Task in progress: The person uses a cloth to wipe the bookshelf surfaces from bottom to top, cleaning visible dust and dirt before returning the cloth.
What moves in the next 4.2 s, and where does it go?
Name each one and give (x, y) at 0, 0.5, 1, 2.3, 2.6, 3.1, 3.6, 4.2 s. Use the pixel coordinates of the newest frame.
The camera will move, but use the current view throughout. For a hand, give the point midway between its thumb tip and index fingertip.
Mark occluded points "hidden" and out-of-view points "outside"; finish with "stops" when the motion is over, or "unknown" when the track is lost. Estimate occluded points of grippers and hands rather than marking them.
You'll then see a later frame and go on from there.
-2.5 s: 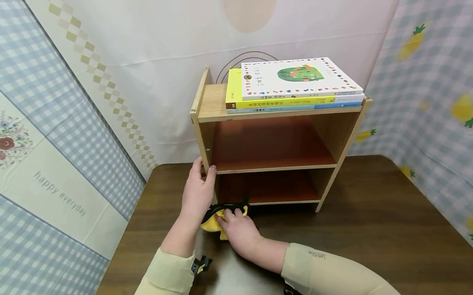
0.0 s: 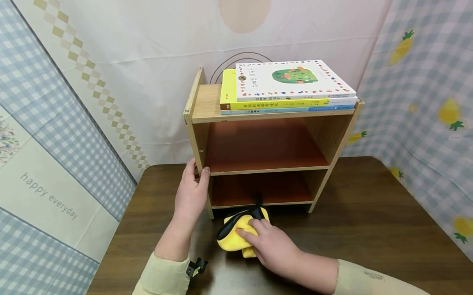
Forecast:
yellow and black cloth: (242, 230) (261, 206) (278, 188) (291, 183) (291, 182) (289, 181) (281, 182) (278, 183)
right hand: (243, 240) (262, 214) (280, 194) (295, 185) (296, 183) (297, 183) (286, 184) (276, 183)

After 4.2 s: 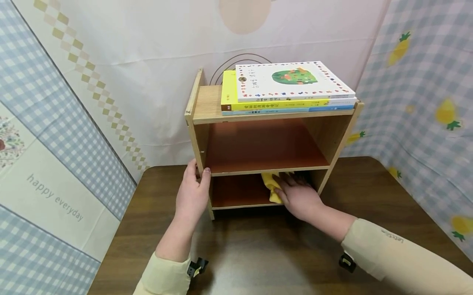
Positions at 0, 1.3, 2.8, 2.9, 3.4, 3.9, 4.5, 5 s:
right hand: (276, 184) (271, 195) stops

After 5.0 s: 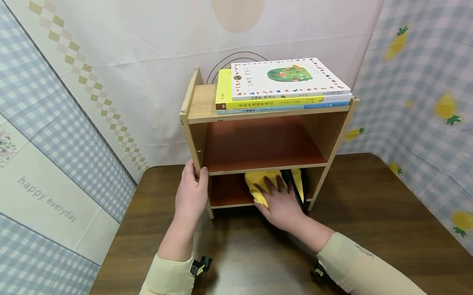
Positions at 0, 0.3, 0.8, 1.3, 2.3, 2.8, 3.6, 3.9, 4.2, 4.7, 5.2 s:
yellow and black cloth: (272, 185) (268, 185) (259, 186) (254, 187) (238, 189) (234, 190) (234, 187) (234, 187) (233, 187) (229, 186) (228, 184)
right hand: (256, 194) (252, 195) (244, 196) (239, 198) (221, 202) (217, 203) (224, 198) (226, 201) (230, 204) (228, 198) (233, 192)

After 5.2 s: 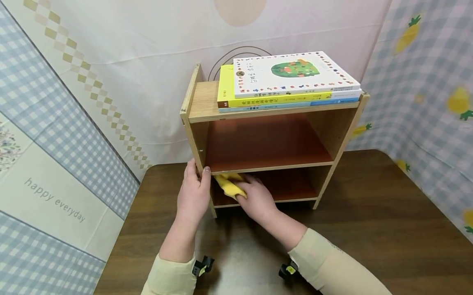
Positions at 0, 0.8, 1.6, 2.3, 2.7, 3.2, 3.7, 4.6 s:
yellow and black cloth: (231, 184) (223, 184) (221, 185) (223, 186) (223, 188) (224, 189) (225, 189) (241, 195)
right hand: (236, 191) (223, 185) (220, 189) (221, 195) (222, 199) (223, 202) (223, 202) (242, 207)

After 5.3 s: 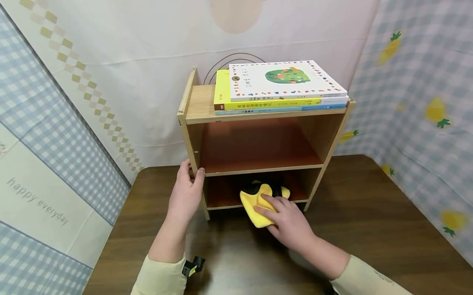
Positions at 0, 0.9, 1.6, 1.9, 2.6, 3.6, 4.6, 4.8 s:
yellow and black cloth: (262, 202) (287, 218) (308, 221) (322, 215) (340, 194) (330, 174) (321, 189) (319, 194)
right hand: (261, 214) (287, 231) (305, 236) (316, 230) (335, 211) (326, 188) (321, 203) (318, 207)

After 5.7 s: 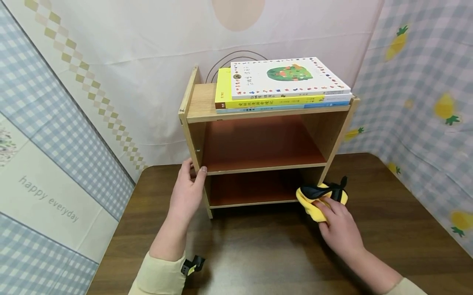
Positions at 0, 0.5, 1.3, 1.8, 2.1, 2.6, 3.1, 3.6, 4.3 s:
yellow and black cloth: (321, 199) (327, 199) (339, 183) (341, 175) (339, 172) (338, 172) (335, 171) (329, 172) (312, 173)
left hand: (204, 162) (201, 158) (181, 112) (180, 93) (187, 96) stops
right hand: (320, 212) (324, 212) (332, 198) (331, 187) (327, 181) (325, 181) (321, 181) (317, 184) (303, 186)

